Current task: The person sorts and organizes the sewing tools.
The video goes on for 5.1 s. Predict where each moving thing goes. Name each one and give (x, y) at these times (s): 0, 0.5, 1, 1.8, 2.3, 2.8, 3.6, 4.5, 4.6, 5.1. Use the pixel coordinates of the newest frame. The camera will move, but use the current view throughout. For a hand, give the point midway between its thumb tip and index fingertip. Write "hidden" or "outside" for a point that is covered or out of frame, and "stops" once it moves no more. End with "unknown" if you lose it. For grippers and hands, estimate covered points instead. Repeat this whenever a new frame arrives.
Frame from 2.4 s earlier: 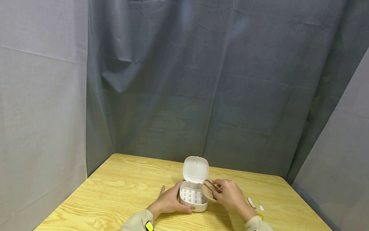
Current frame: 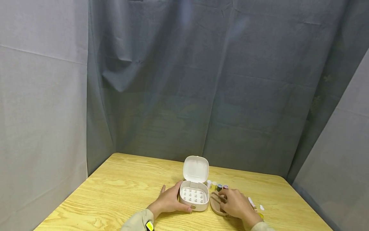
right hand: (225, 198) (225, 198) (224, 199) (225, 199) (224, 192) (229, 186) stops

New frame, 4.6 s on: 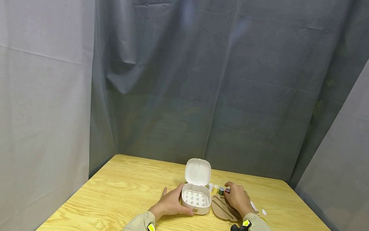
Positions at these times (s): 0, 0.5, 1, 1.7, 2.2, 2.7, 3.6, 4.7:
red thread spool: (228, 191) (228, 190) (228, 189) (229, 185) (228, 183) (223, 180) (215, 176) (205, 183)
right hand: (230, 187) (230, 188) (230, 187) (231, 182) (230, 180) (225, 177) (217, 174) (208, 182)

